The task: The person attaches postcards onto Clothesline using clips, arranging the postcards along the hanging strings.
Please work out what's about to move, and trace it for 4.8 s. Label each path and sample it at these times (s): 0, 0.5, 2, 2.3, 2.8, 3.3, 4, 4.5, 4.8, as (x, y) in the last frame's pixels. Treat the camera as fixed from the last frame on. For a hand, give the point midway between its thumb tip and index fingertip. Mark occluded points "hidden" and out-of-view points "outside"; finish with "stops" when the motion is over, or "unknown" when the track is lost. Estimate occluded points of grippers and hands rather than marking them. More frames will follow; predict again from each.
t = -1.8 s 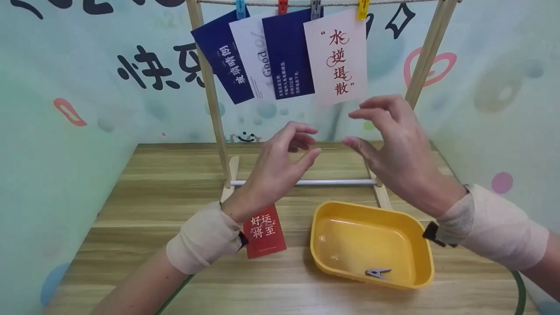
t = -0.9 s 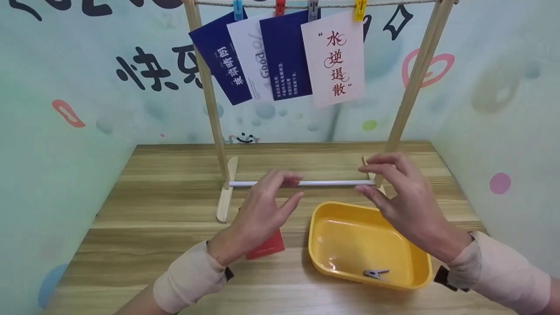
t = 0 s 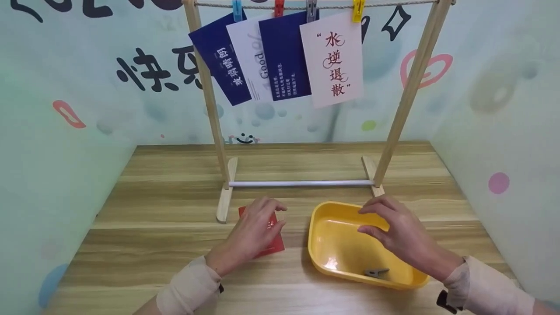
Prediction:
red postcard with white characters: (263, 231) (263, 231) (264, 238) (262, 240) (262, 239) (263, 234) (268, 221) (271, 219) (271, 214)
gray clip: (376, 273) (376, 273) (374, 273) (374, 272) (374, 266) (367, 254) (378, 244) (375, 241) (370, 247)
left hand: (284, 211) (281, 223) (260, 223) (258, 224) (256, 222) (260, 211) (261, 194) (263, 192) (265, 188)
right hand: (357, 215) (356, 233) (369, 267) (370, 269) (369, 262) (364, 248) (365, 244) (369, 233) (367, 243)

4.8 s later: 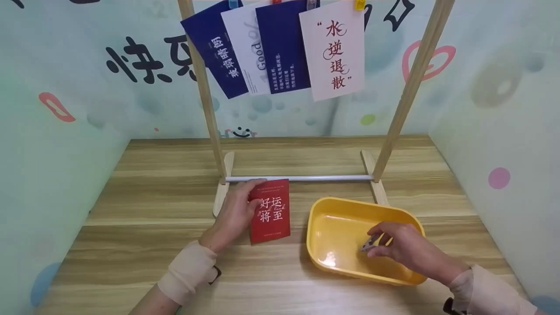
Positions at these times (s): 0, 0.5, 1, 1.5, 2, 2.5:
red postcard with white characters: (270, 212) (277, 201) (290, 187) (305, 170) (313, 149) (335, 128)
gray clip: (370, 244) (372, 232) (376, 211) (382, 185) (383, 160) (388, 127)
left hand: (263, 184) (271, 177) (285, 164) (299, 145) (305, 123) (326, 101)
right hand: (366, 239) (370, 226) (376, 205) (381, 178) (382, 156) (386, 121)

